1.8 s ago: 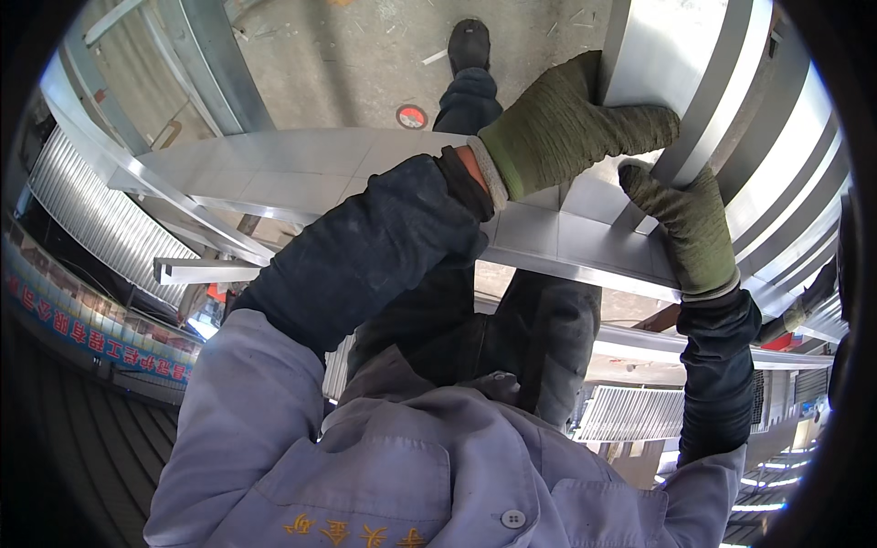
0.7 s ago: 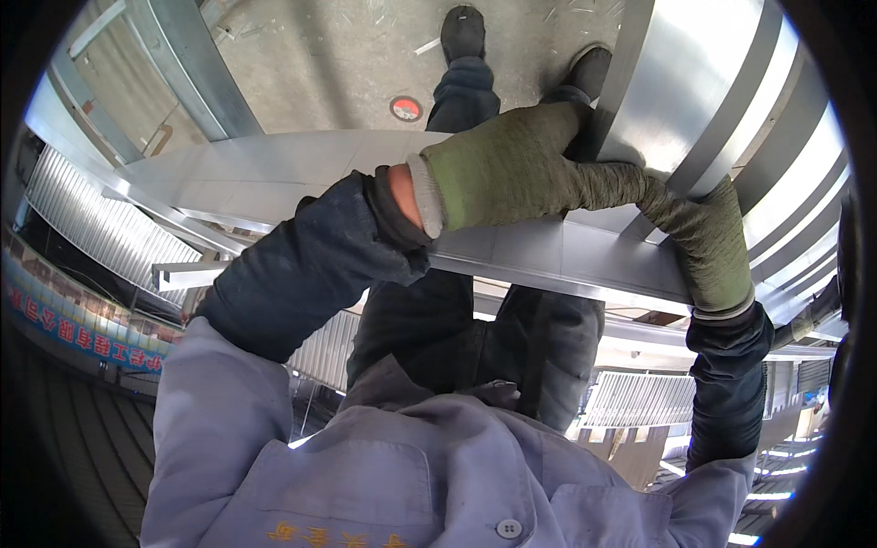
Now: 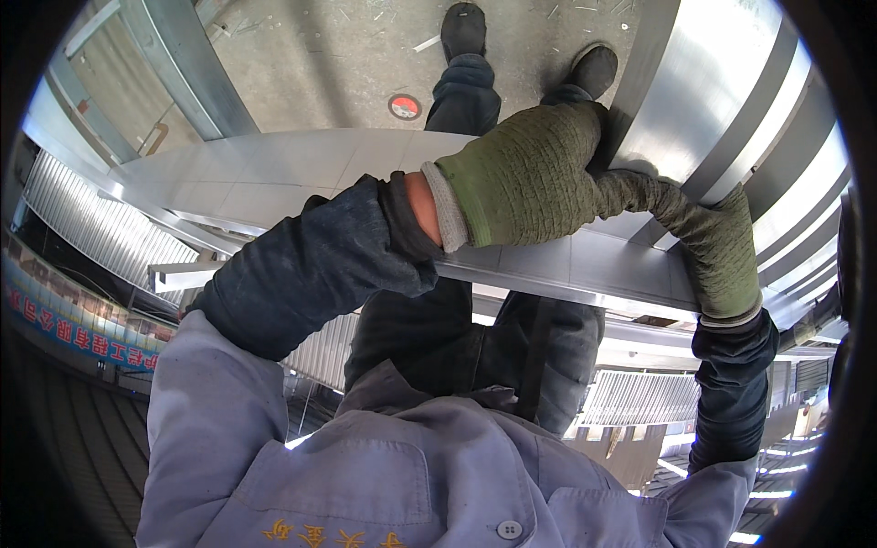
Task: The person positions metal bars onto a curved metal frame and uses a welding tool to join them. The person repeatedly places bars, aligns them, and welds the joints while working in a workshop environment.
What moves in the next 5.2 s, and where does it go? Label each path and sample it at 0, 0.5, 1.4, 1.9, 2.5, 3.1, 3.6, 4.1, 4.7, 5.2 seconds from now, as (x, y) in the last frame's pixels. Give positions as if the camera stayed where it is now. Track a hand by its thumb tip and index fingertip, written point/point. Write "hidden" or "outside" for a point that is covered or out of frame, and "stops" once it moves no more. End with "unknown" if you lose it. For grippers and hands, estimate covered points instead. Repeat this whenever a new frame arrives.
wide metal bar: (693, 85) (695, 81) (693, 79) (694, 77) (690, 86) (710, 99) (755, 74) (750, 87) stops
left hand: (640, 204)/(598, 151) (637, 205)/(601, 152) (642, 209)/(609, 151) (640, 205)/(610, 150) (634, 210)/(597, 150) (698, 132)/(650, 77) (683, 108)/(635, 58) (440, 109)/(395, 87) (418, 120)/(388, 106) (421, 115)/(395, 105)
right hand: (655, 204)/(665, 166) (653, 209)/(655, 179) (650, 203)/(660, 172) (653, 204)/(663, 178) (650, 200)/(659, 174) (656, 181)/(654, 158) (745, 253)/(758, 205) unknown

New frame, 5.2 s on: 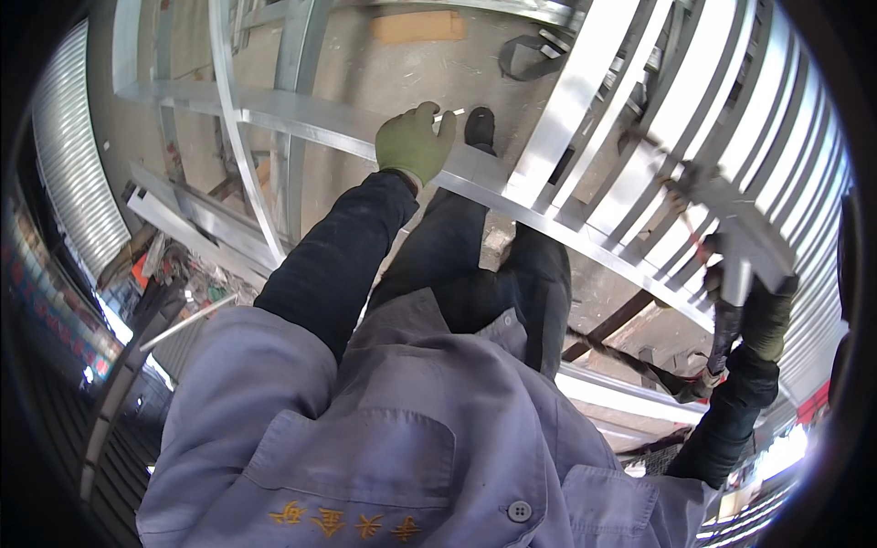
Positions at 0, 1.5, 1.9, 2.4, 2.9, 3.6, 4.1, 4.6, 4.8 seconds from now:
handheld welding gun: (737, 226) (604, 184) (604, 186) (605, 189) (609, 191) (614, 194) (618, 196) stops
right hand: (789, 271)/(733, 234) (645, 174)/(612, 204) (645, 175)/(614, 202) (645, 181)/(613, 219) (650, 185)/(618, 219) (653, 191)/(622, 224) (658, 190)/(625, 225) stops

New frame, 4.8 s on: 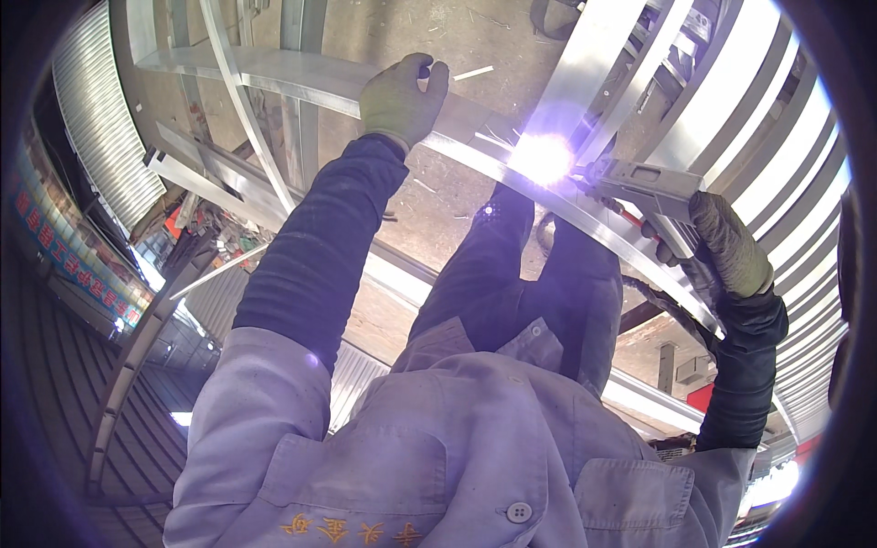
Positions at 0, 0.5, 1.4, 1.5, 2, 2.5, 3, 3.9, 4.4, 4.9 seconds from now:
handheld welding gun: (651, 188) (657, 191) (789, 182) (782, 155) (733, 82) (715, 65) stops
thin metal bar: (230, 82) (230, 82) (230, 82) (230, 82) (230, 82) (230, 82) (113, 16) hidden hidden outside
left hand: (443, 67)/(426, 63) (442, 68)/(425, 63) (448, 70)/(432, 65) (452, 69)/(436, 64) (473, 91)/(461, 80) (296, 119)/(271, 112) (313, 95)/(307, 83) (250, 72)/(311, 110) (317, 121)/(328, 100) (272, 205)/(279, 192)
right hand: (705, 189)/(656, 221) (706, 199)/(657, 217) (773, 226)/(777, 202) (759, 178)/(786, 163) (692, 91)/(742, 88) (606, 184)/(667, 168) (527, 203)/(594, 192) (268, 134)/(325, 80) (561, 17)/(496, 12) (832, 188)/(782, 126)

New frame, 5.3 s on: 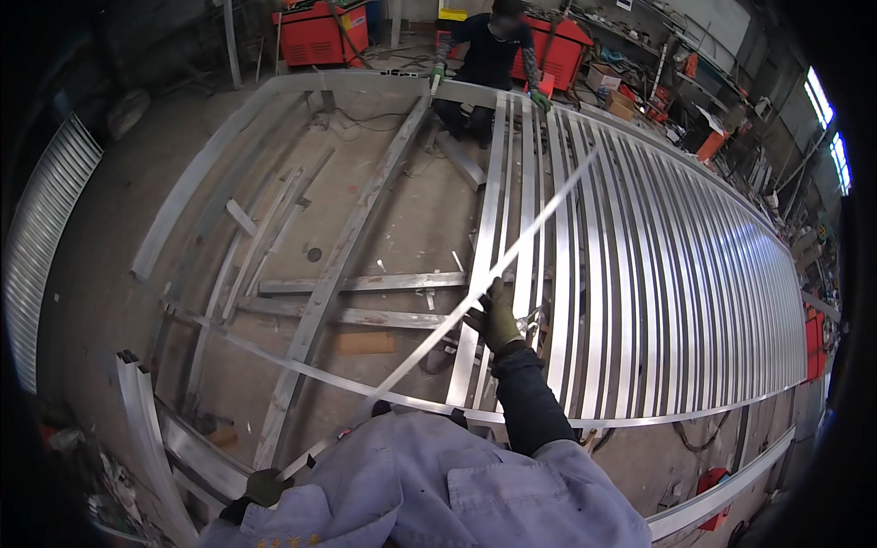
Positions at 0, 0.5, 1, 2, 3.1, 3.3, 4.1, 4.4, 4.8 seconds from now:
thin metal bar: (466, 304) (406, 267) (416, 215) (408, 284) (429, 364) (433, 359) stops
left hand: (297, 481)/(282, 475) (346, 414)/(338, 419) (373, 344)/(371, 350) (402, 323)/(403, 334) (440, 367)/(444, 362) (437, 386)/(439, 385) (438, 391)/(439, 391) (442, 390)/(429, 399) (441, 392)/(432, 398)
right hand: (496, 279)/(476, 286) (499, 341)/(482, 350) (525, 425)/(514, 433) (500, 409)/(494, 412) (430, 325)/(428, 329) (431, 320)/(431, 327) (433, 325)/(433, 331) (438, 328)/(436, 332) (439, 328)/(438, 332)

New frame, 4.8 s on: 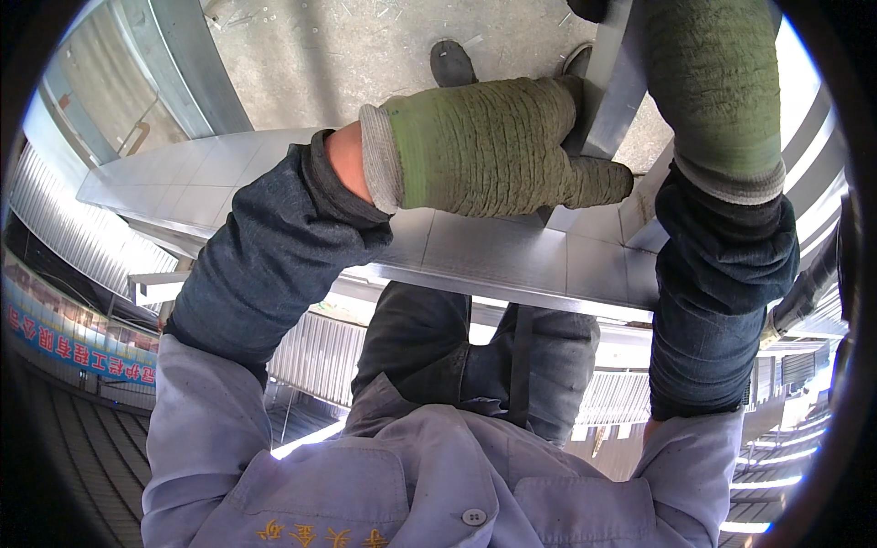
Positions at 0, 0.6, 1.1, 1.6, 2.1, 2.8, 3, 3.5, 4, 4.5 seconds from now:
thin metal bar: (617, 85) (593, 83) (621, 93) (624, 93) (618, 92) (615, 104) (592, 192) (678, 113) (647, 14) (649, 14)
left hand: (609, 197)/(568, 152) (580, 201)/(577, 157) (562, 182)/(612, 178) (577, 195)/(606, 179) (563, 190)/(606, 175) (607, 186)/(603, 138) (652, 109)/(629, 81) (600, 94)/(562, 45) (613, 75)/(575, 55) (625, 83)/(572, 47)

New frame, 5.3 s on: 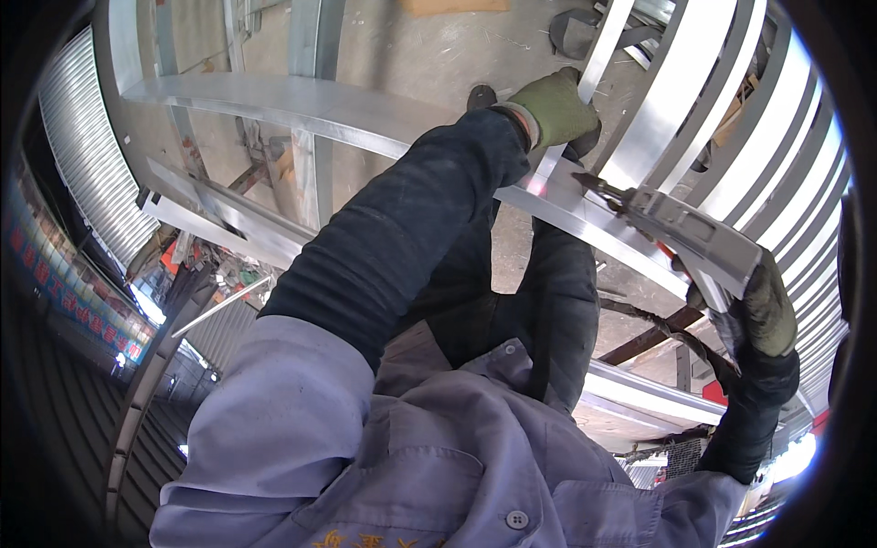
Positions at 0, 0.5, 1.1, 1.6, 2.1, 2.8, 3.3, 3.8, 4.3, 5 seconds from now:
handheld welding gun: (692, 236) (650, 214) (650, 211) (653, 213) (655, 217) (749, 217) (745, 50) (707, 34) stops
left hand: (613, 116)/(566, 89) (590, 116)/(568, 92) (590, 109)/(569, 88) (587, 126)/(577, 102) (448, 84)/(415, 76) (438, 81)/(416, 83) (463, 80)/(439, 77) (470, 90)/(450, 87) (448, 82)/(440, 69) (316, 219)/(320, 216)
right hand: (765, 276)/(711, 235) (708, 234)/(678, 218) (707, 220)/(659, 218) (712, 224)/(665, 223) (706, 235)/(677, 220) (770, 293)/(758, 207) (716, 63)/(762, 65) (668, 78)/(718, 53) (570, 257)/(620, 242) (590, 203)/(598, 198)

